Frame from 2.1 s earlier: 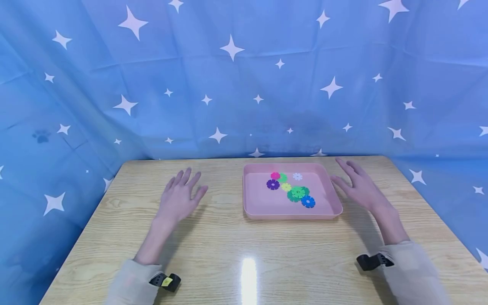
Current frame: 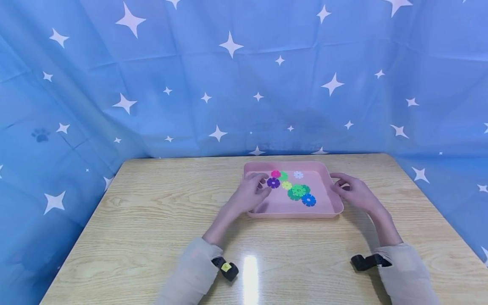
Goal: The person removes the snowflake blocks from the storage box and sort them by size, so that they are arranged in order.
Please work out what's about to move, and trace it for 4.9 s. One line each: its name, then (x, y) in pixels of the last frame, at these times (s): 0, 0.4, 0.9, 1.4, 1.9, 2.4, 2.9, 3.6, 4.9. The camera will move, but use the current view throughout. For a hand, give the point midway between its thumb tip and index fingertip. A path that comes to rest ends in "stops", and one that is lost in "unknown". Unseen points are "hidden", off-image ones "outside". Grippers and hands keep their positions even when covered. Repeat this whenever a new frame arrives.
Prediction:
large purple snowflake block: (274, 182) (274, 182) (277, 189) (276, 191) (277, 189) (274, 180) (260, 175) (233, 174) (237, 181)
left hand: (275, 183) (283, 182) (283, 186) (282, 190) (284, 187) (280, 177) (265, 171) (238, 172) (239, 179)

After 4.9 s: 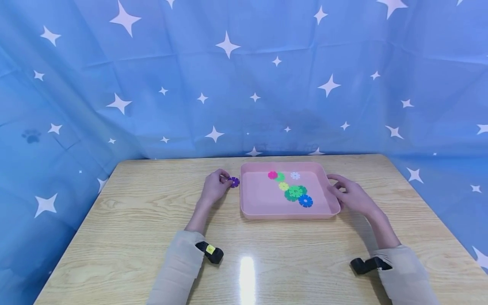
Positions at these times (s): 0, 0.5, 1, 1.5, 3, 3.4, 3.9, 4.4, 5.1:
large light green snowflake block: (295, 191) (295, 191) (295, 191) (295, 191) (296, 191) (297, 190) (297, 187) (286, 185) (252, 174)
left hand: (236, 179) (235, 177) (241, 173) (261, 174) (302, 188) (302, 189) (303, 184) (291, 182) (256, 170)

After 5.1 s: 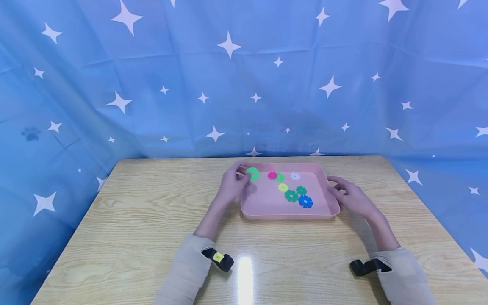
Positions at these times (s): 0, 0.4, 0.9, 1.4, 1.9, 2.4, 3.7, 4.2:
large light green snowflake block: (252, 175) (231, 172) (219, 178) (220, 181) stops
left hand: (256, 170) (235, 169) (223, 175) (224, 179) (223, 179) (228, 173) (282, 184) (295, 191)

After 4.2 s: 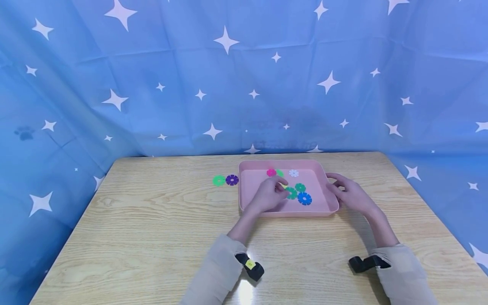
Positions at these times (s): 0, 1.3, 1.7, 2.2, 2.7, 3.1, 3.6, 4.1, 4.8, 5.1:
large dark green snowflake block: (291, 193) (289, 192) (285, 187) (266, 180) (239, 172) (219, 170) (205, 178) stops
left hand: (294, 188) (295, 189) (290, 185) (271, 176) (245, 168) (224, 167) (212, 174) (209, 176) (209, 174) (214, 172)

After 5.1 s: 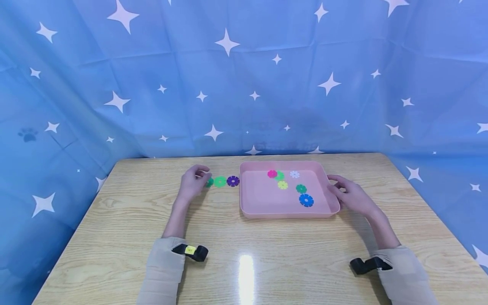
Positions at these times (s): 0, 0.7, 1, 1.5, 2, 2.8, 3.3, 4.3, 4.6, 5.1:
large blue snowflake block: (307, 200) (307, 200) (307, 200) (307, 200) (307, 200) (307, 200) (306, 200) (301, 190) (290, 185) (264, 177)
left hand: (215, 173) (236, 173) (248, 175) (263, 180) (284, 184) (313, 195) (314, 198) (308, 187) (297, 182) (269, 173)

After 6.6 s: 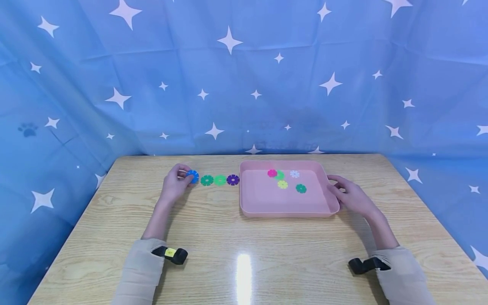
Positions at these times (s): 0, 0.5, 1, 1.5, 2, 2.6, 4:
left hand: (197, 173) (196, 176) (197, 177) (197, 175) (206, 170) (239, 170) (290, 173)

